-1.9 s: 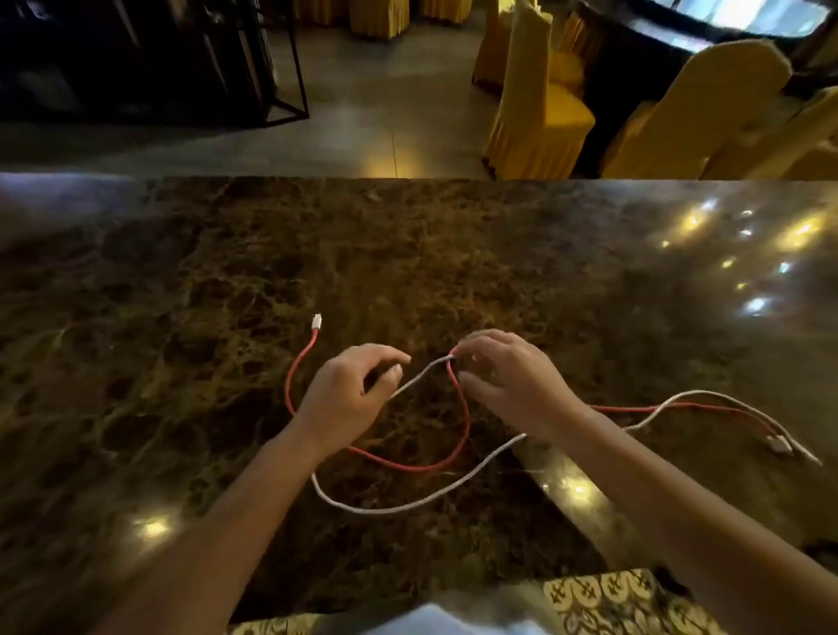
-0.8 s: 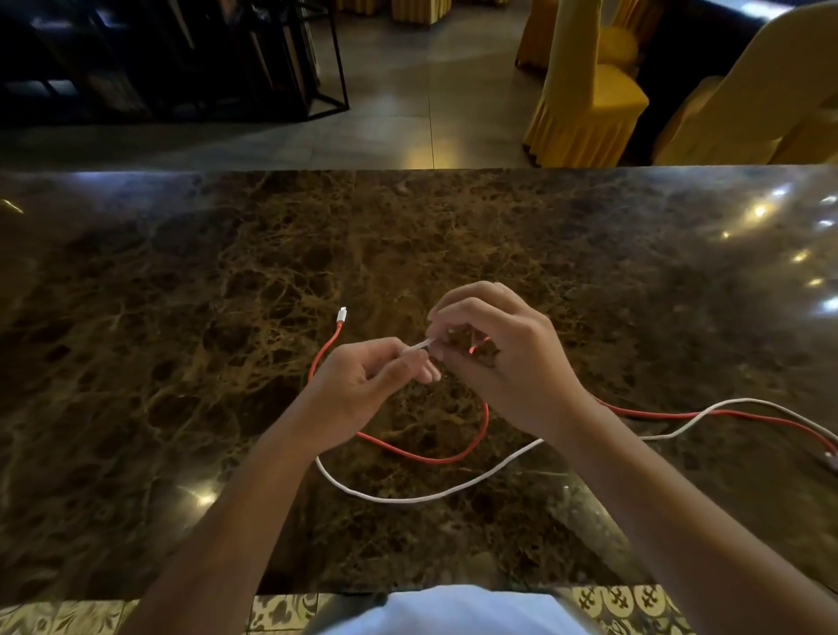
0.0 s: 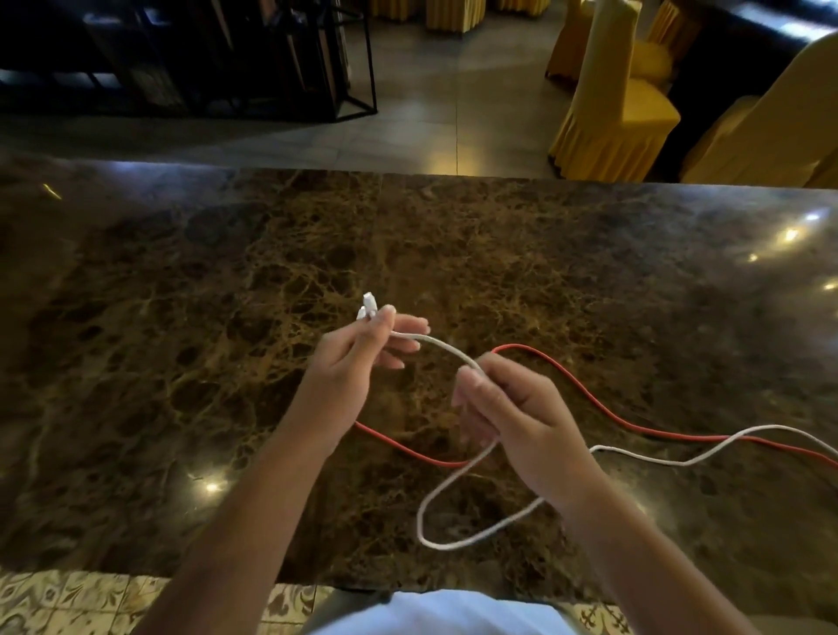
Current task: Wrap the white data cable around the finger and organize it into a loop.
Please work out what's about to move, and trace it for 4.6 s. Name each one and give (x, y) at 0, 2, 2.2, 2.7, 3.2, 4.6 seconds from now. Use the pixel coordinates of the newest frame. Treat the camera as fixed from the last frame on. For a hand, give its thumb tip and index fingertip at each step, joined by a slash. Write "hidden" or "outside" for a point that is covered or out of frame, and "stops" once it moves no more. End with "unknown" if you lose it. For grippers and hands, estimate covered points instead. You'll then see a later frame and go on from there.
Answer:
white data cable: (439, 504) (621, 407) (579, 420) (545, 465) (400, 372) (427, 331)
left hand: (382, 309)/(419, 327) (509, 406)/(546, 359) (480, 335)/(501, 256) (428, 304)/(427, 249) (395, 277)/(364, 237) (423, 357)/(419, 291)
right hand: (464, 376)/(453, 403) (402, 350)/(425, 375) (417, 349)/(435, 374) (415, 384)/(424, 405) (399, 396)/(434, 421) (461, 316)/(480, 336)

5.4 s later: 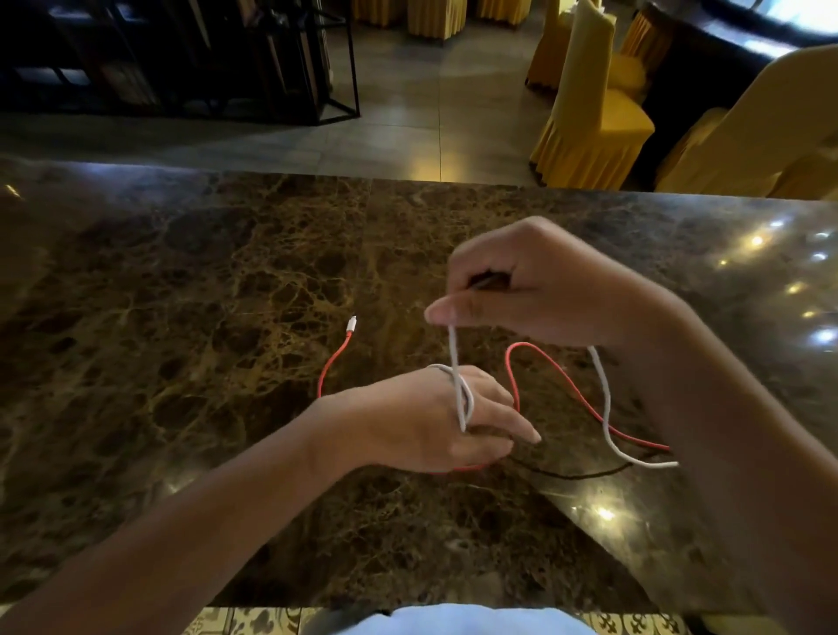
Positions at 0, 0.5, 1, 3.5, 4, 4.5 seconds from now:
white data cable: (460, 386) (486, 421) (428, 358) (390, 356) (389, 345) (407, 363)
left hand: (511, 430)/(538, 422) outside/(757, 594) (529, 367)/(544, 304) (434, 466)/(410, 339) unknown
right hand: (425, 307)/(462, 319) (438, 323)/(471, 342) (440, 381)/(443, 412) unknown

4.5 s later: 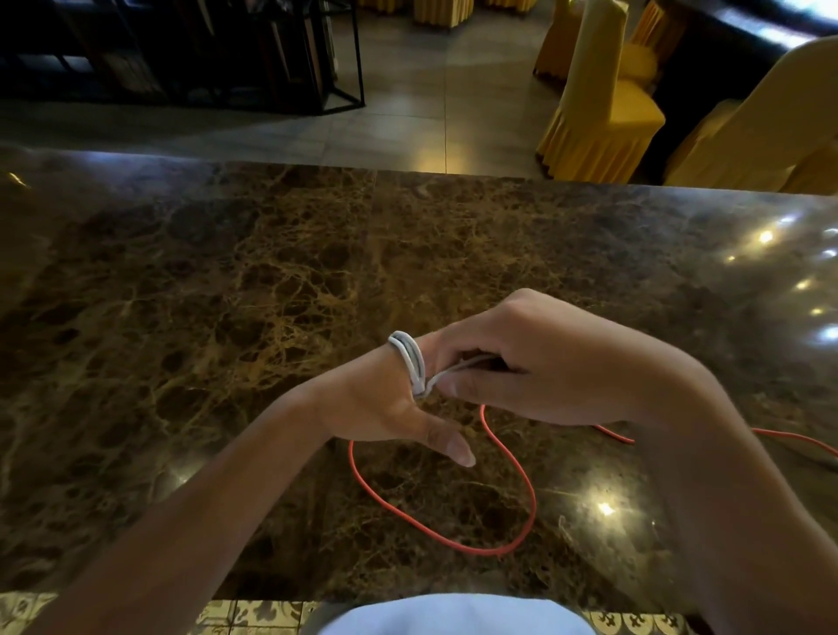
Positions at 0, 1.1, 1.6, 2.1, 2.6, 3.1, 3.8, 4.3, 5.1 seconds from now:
white data cable: (412, 360) hidden hidden hidden (443, 307) (455, 320) (472, 316) (476, 325) (501, 322)

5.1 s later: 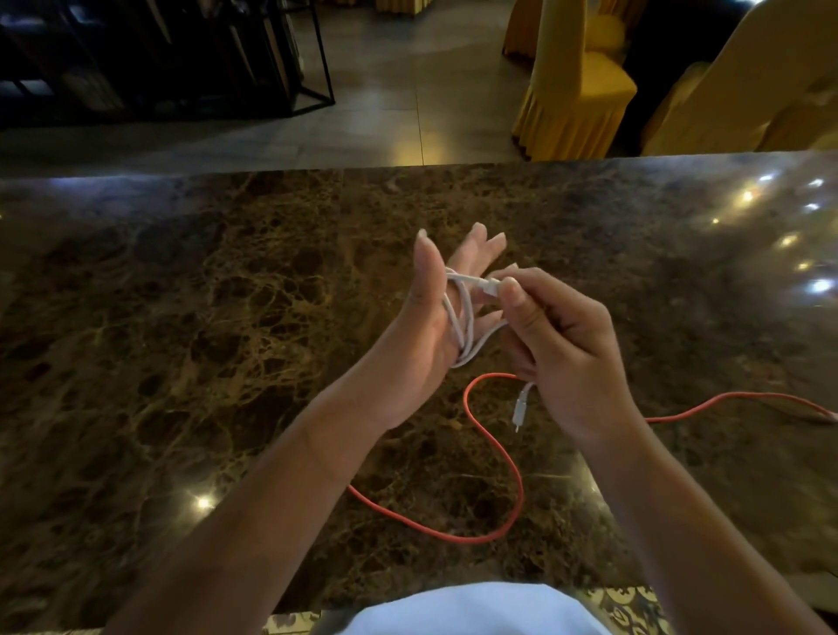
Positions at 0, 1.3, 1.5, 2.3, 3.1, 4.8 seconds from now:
white data cable: (462, 314) (400, 284) (420, 300) (417, 299) (418, 311) (454, 420)
left hand: (450, 246)/(481, 226) (350, 230)/(415, 201) (422, 253)/(449, 233) (366, 255)/(453, 246) (387, 271)/(440, 249) (484, 364)/(559, 408)
right hand: (505, 290)/(475, 281) (418, 316)/(413, 284) (421, 311)/(423, 292) (428, 312)/(425, 259) (430, 312)/(423, 301) (476, 315)/(479, 317)

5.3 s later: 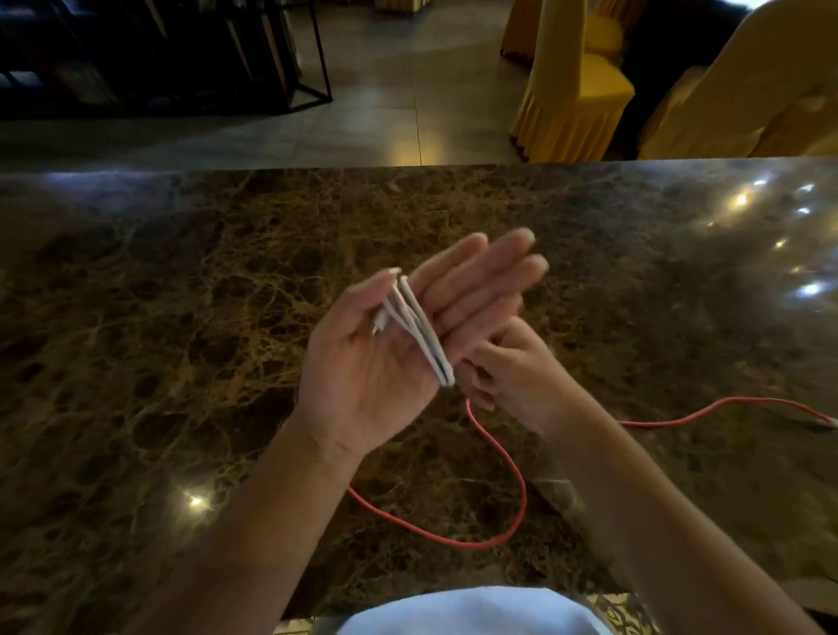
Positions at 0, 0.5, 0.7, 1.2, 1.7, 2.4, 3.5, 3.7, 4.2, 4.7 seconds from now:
white data cable: (419, 330) (490, 402) (491, 419) (417, 276) (421, 292) (425, 322) (408, 344) (399, 354) (470, 435) (429, 378)
left hand: (419, 280)/(471, 273) (502, 331)/(553, 339) (529, 350)/(586, 363) (402, 221)/(478, 215) (393, 240)/(459, 229) (401, 261)/(480, 252) (421, 268)/(453, 305) (402, 276)/(429, 297) (499, 337)/(592, 351) (475, 321)/(528, 302)
right hand: (454, 344)/(449, 360) (534, 203)/(512, 223) (517, 174)/(495, 197) (433, 342)/(422, 356) (448, 347)/(453, 331) (455, 326)/(461, 346) (435, 345)/(443, 350) (481, 322)/(469, 338) (457, 280)/(456, 312) (466, 259)/(474, 289)

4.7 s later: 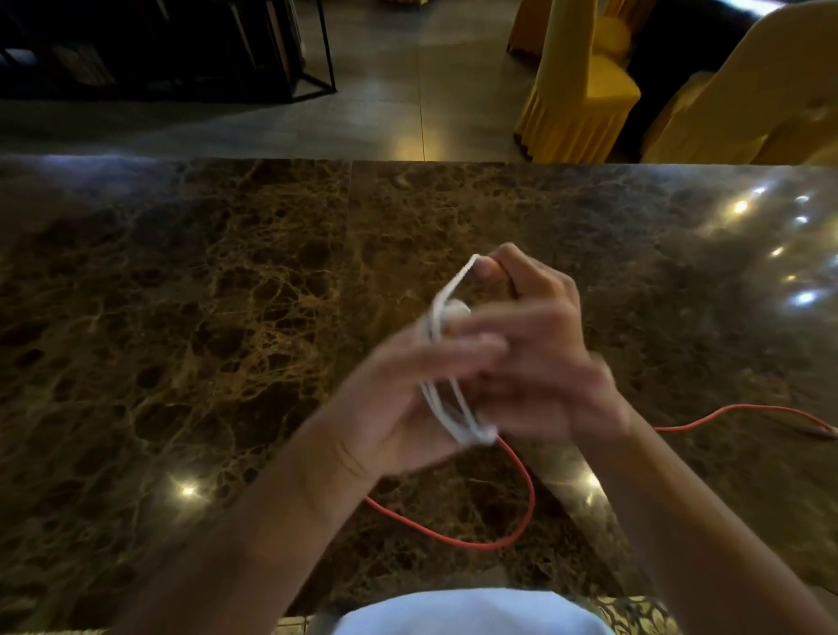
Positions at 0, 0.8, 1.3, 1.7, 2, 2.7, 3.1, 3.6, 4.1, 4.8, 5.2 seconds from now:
white data cable: (445, 380) (435, 273) (427, 277) (452, 297) (454, 297) (436, 297) (448, 288) (432, 280) (430, 291) (441, 317) (417, 323)
left hand: (503, 324)/(558, 306) (376, 201)/(490, 210) (382, 214)/(471, 218) (479, 230)/(516, 233) (475, 234)/(488, 225) (472, 278)/(495, 253) (442, 248)/(493, 228) (400, 232)/(473, 210) (408, 240)/(480, 230) (424, 278)/(471, 257) (412, 279)/(457, 253)
right hand: (483, 259)/(489, 289) (472, 319)/(489, 331) (489, 304)/(489, 294) (491, 301)/(502, 291) (493, 294)/(496, 288) (465, 327)/(479, 314) (465, 312)/(473, 294) (456, 301)/(461, 282) (449, 331)/(440, 305) (445, 337)/(464, 318) (476, 339)/(452, 343)

